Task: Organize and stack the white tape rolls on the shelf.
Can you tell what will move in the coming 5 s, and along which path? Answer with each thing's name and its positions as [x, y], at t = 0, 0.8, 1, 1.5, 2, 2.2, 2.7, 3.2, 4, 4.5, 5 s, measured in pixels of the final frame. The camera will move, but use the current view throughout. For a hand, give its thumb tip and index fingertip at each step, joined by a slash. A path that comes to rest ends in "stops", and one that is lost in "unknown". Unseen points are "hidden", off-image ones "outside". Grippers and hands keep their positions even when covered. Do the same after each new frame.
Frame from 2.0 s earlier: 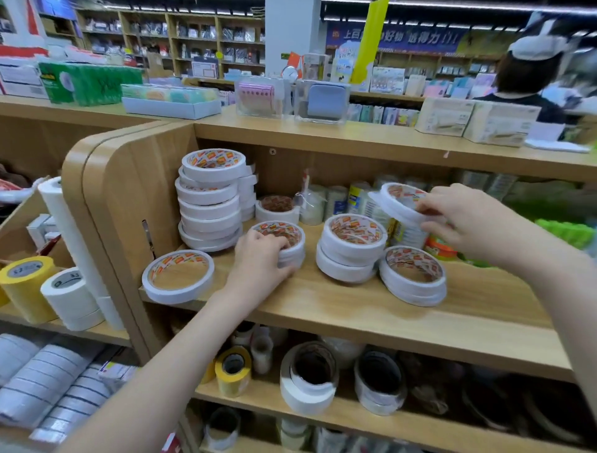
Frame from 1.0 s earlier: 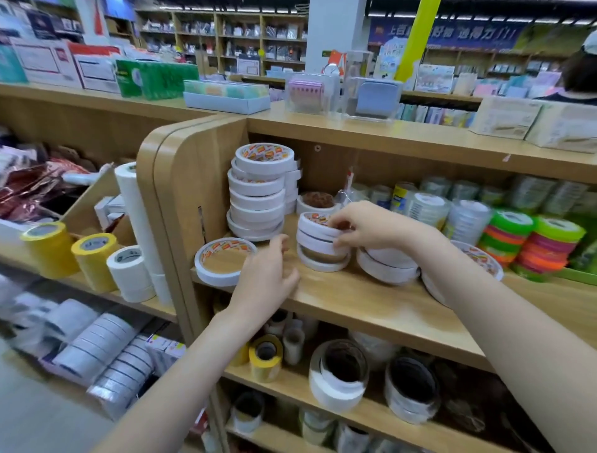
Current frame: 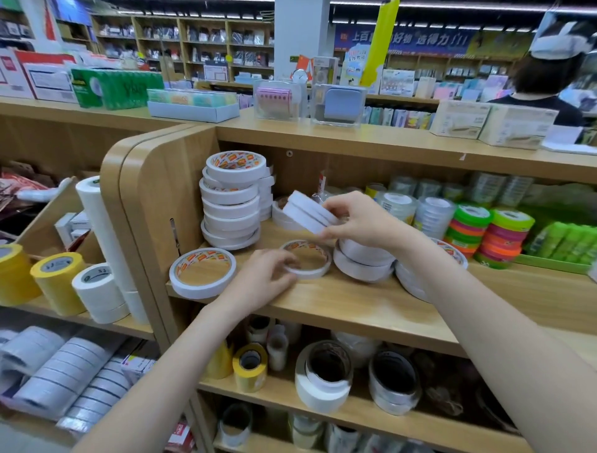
thin white tape roll: [313, 207] [299, 199] [302, 193] [447, 207] [432, 228] [456, 257] [530, 351] stops
thin white tape roll: [305, 219] [293, 213] [297, 207] [443, 226] [431, 244] [410, 446] outside stops
thin white tape roll: [306, 259] [286, 229] [291, 223] [441, 237] hidden hidden hidden hidden hidden hidden hidden
white tape roll with orange core: [372, 238] [372, 238] [372, 238] [372, 238] [370, 231] [358, 226] [360, 225] [357, 228] [361, 244] [351, 227] [302, 226]
thin white tape roll: [371, 251] [371, 251] [371, 251] [371, 251] [368, 248] [356, 242] [357, 239] [354, 243] [355, 264] stops
white tape roll with orange core: [362, 266] [362, 266] [362, 266] [362, 266] [363, 263] [352, 258] [349, 255] [344, 259] [302, 249] [297, 251] [299, 260]
left hand: [295, 270]/[297, 251] [268, 218]/[276, 212] [269, 210]/[276, 200] [359, 251]/[340, 211] [379, 278]/[343, 211] [367, 272]/[340, 217] [360, 272]/[342, 224] [364, 275]/[334, 215] [316, 259]/[290, 218] [292, 264]/[289, 241] [294, 268]/[290, 230]
right hand: [313, 240]/[321, 232] [301, 232]/[298, 218] [295, 230]/[296, 209] [440, 242]/[428, 199] [405, 249]/[407, 215] [381, 244]/[368, 216] [378, 246]/[376, 240] [377, 250]/[368, 242] [374, 263]/[370, 255] [366, 229]/[367, 231] [316, 230]/[317, 230]

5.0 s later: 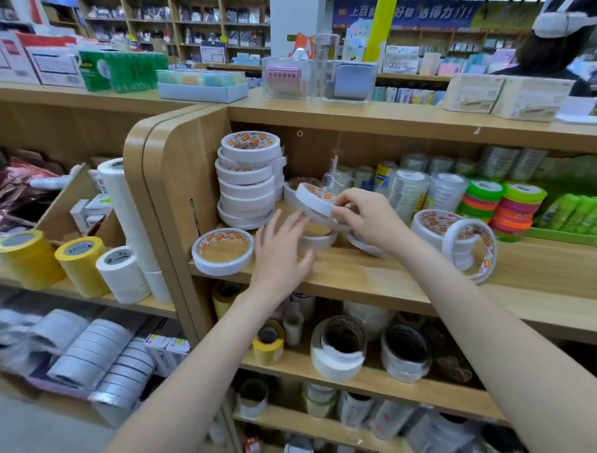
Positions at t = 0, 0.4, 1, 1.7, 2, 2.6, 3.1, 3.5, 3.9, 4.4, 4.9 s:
thin white tape roll: [544, 314] [544, 314] [544, 314] [544, 314] outside outside outside [561, 388] [492, 183] [513, 188] [486, 164]
thin white tape roll: outside outside outside outside outside outside outside [536, 390] [481, 191] [504, 196] [477, 177]
thin white tape roll: hidden hidden outside outside outside outside outside [529, 417] [480, 200] [498, 202] [466, 185]
thin white tape roll with orange core: [469, 251] [469, 251] [469, 251] [469, 251] [469, 251] [469, 251] [469, 251] [469, 251] [469, 251] [483, 222] [450, 218]
white tape roll with orange core: [320, 203] [311, 218] hidden hidden hidden hidden hidden [308, 213] stops
left hand: [311, 245]/[306, 209] [297, 279]/[287, 253] outside outside outside outside outside [511, 424]/[526, 383] [392, 226]/[404, 212] [455, 237]/[453, 230] [429, 226]/[420, 190]
right hand: [332, 207]/[332, 207] [331, 218]/[321, 207] outside outside outside outside outside [530, 411]/[590, 380] [481, 212]/[483, 166] [501, 216]/[503, 176] [476, 195]/[456, 166]

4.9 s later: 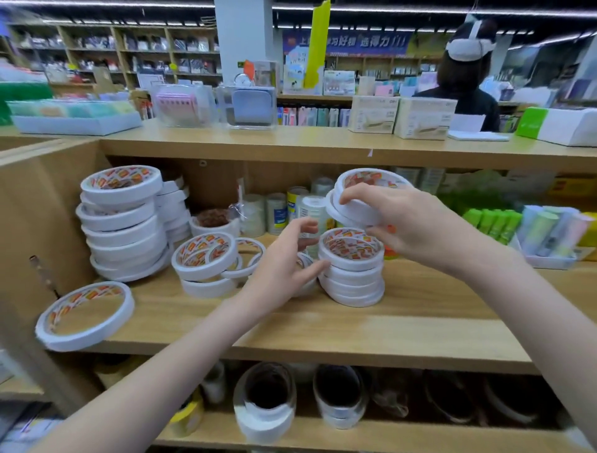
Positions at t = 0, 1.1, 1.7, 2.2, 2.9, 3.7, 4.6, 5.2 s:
thin white tape roll: [375, 190] [367, 234] stops
thin white tape roll: [368, 205] [343, 251] hidden hidden hidden hidden hidden hidden
thin white tape roll: [355, 214] [345, 264] hidden hidden hidden hidden hidden hidden
white tape roll with orange core: [204, 255] [204, 255] [188, 242] [192, 269] [203, 207] [205, 206] [202, 203] [181, 216]
thin white tape roll: [243, 258] [243, 258] [251, 240] [272, 268] [263, 272] stops
white tape roll with orange core: [209, 282] [209, 282] [209, 282] [208, 288] [201, 227] [208, 224] [205, 221] [185, 227]
left hand: [330, 260]/[319, 220] [213, 274]/[219, 258] [186, 261]/[192, 254] [190, 294]/[202, 278] [98, 250]/[100, 213] [115, 251]/[123, 217] [100, 264]/[84, 212] [92, 260]/[78, 211]
right hand: [366, 224]/[341, 196] [267, 278]/[260, 274] [258, 251]/[260, 251] [253, 284]/[257, 270] [222, 228]/[217, 222] [214, 223]/[211, 201] [216, 205]/[210, 186] [130, 190]/[123, 185]

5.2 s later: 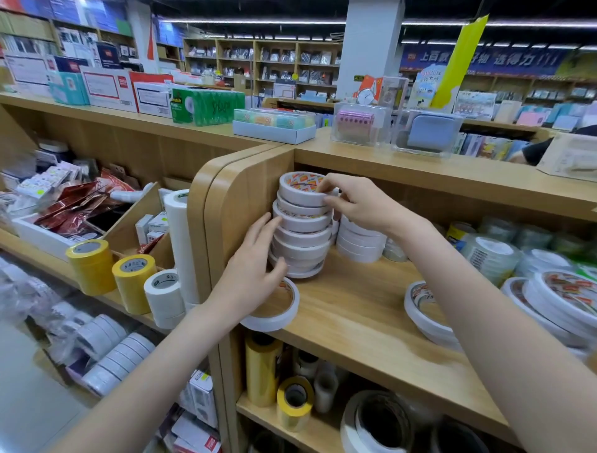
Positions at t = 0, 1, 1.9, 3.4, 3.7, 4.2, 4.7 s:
white tape roll with orange core: [307, 188] [383, 218] hidden hidden hidden hidden hidden
white tape roll with orange core: [302, 217] [308, 203] [303, 205] hidden hidden hidden hidden
white tape roll with orange core: hidden hidden hidden [321, 188] [317, 183] [369, 191] [387, 286]
left hand: [284, 253]/[282, 209] [296, 216]/[304, 195] [284, 239]/[275, 197] [302, 257]/[294, 243] [300, 250]/[293, 236] [299, 247]/[292, 238] [301, 244]/[294, 235]
right hand: [322, 198]/[314, 192] [395, 247]/[390, 236] [318, 223]/[312, 208] [334, 201]/[324, 178] [331, 197]/[322, 188] [379, 214]/[373, 206] [338, 226]/[329, 202]

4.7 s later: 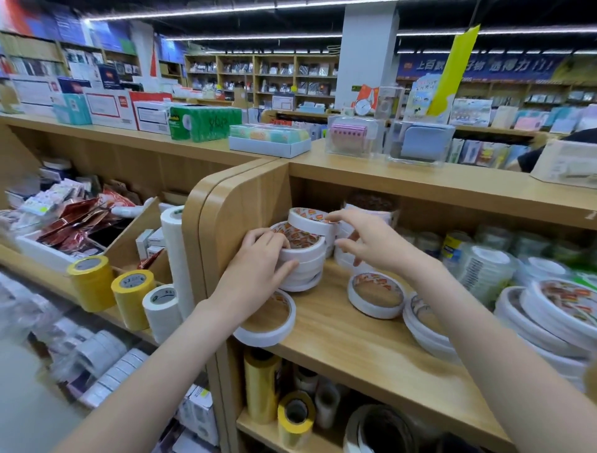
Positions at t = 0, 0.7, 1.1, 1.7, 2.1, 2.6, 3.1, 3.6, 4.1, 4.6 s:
white tape roll with orange core: [299, 241] [297, 239] [293, 248] [290, 249] [292, 251] [293, 248] [296, 247] [293, 250] stops
white tape roll with orange core: [312, 221] [365, 200] [314, 216] [356, 209] [384, 278] stops
white tape roll with orange core: hidden [317, 223] [327, 222] [345, 221] [380, 293] stops
thin white tape roll: hidden hidden hidden [320, 228] [320, 228] [321, 214] [437, 275] [456, 279] stops
white tape roll with orange core: hidden hidden hidden hidden hidden [323, 236] [323, 236] [311, 230] [329, 207] [379, 242]
left hand: [297, 257]/[289, 248] [290, 261]/[283, 251] [286, 276]/[274, 276] [275, 291]/[272, 278] [290, 275]/[277, 269] [292, 275]/[280, 265] [285, 289]/[278, 269] [287, 293]/[275, 282] stops
right hand: [333, 238]/[324, 215] [377, 214]/[369, 203] [326, 228]/[314, 216] [366, 232]/[357, 227] [370, 282]/[362, 270] [335, 219]/[325, 217] [411, 271]/[422, 266] [323, 241]/[317, 235] [340, 223]/[337, 216] [388, 255]/[389, 249]

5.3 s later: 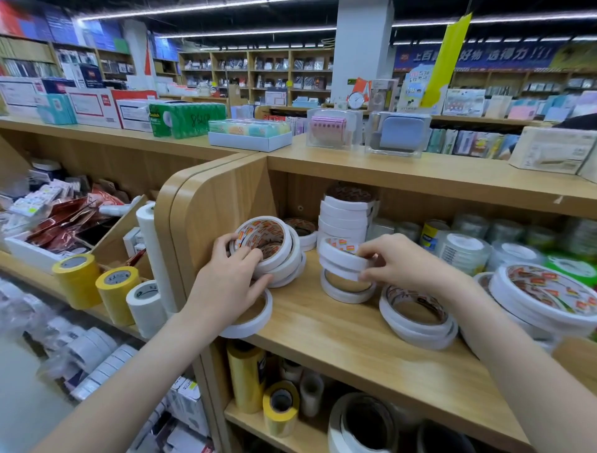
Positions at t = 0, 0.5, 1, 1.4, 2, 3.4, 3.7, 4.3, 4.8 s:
white tape roll with orange core: [262, 243] [263, 244] [262, 244] [263, 243] [265, 241] [277, 238] [279, 198] [294, 201] [295, 201]
white tape roll with orange core: [348, 286] [348, 286] [348, 286] [348, 286] [345, 274] hidden hidden hidden hidden
white tape roll with orange core: [347, 254] [314, 198] [291, 217] [297, 218] [297, 218] hidden hidden hidden hidden
white tape roll with orange core: [343, 268] [307, 211] [295, 230] [301, 232] [301, 232] hidden hidden hidden hidden
white tape roll with orange core: [379, 249] [398, 261] stops
white tape roll with orange core: [285, 261] [285, 261] [285, 261] [285, 261] [285, 261] [285, 261] [285, 261] [279, 247] [288, 244]
left hand: [266, 282]/[252, 273] [266, 281]/[255, 270] [266, 280]/[253, 270] [265, 281]/[253, 270] [266, 278]/[256, 267] [265, 253]/[261, 226] [265, 273]/[264, 262] [257, 260]/[259, 227] [258, 275]/[261, 240]
right hand: [360, 275]/[373, 274] [326, 227]/[324, 224] [303, 230]/[295, 213] [331, 257]/[330, 248] [350, 290]/[348, 285] [300, 252]/[289, 244] [295, 213]/[293, 204] [299, 212]/[295, 198] [307, 246]/[300, 243]

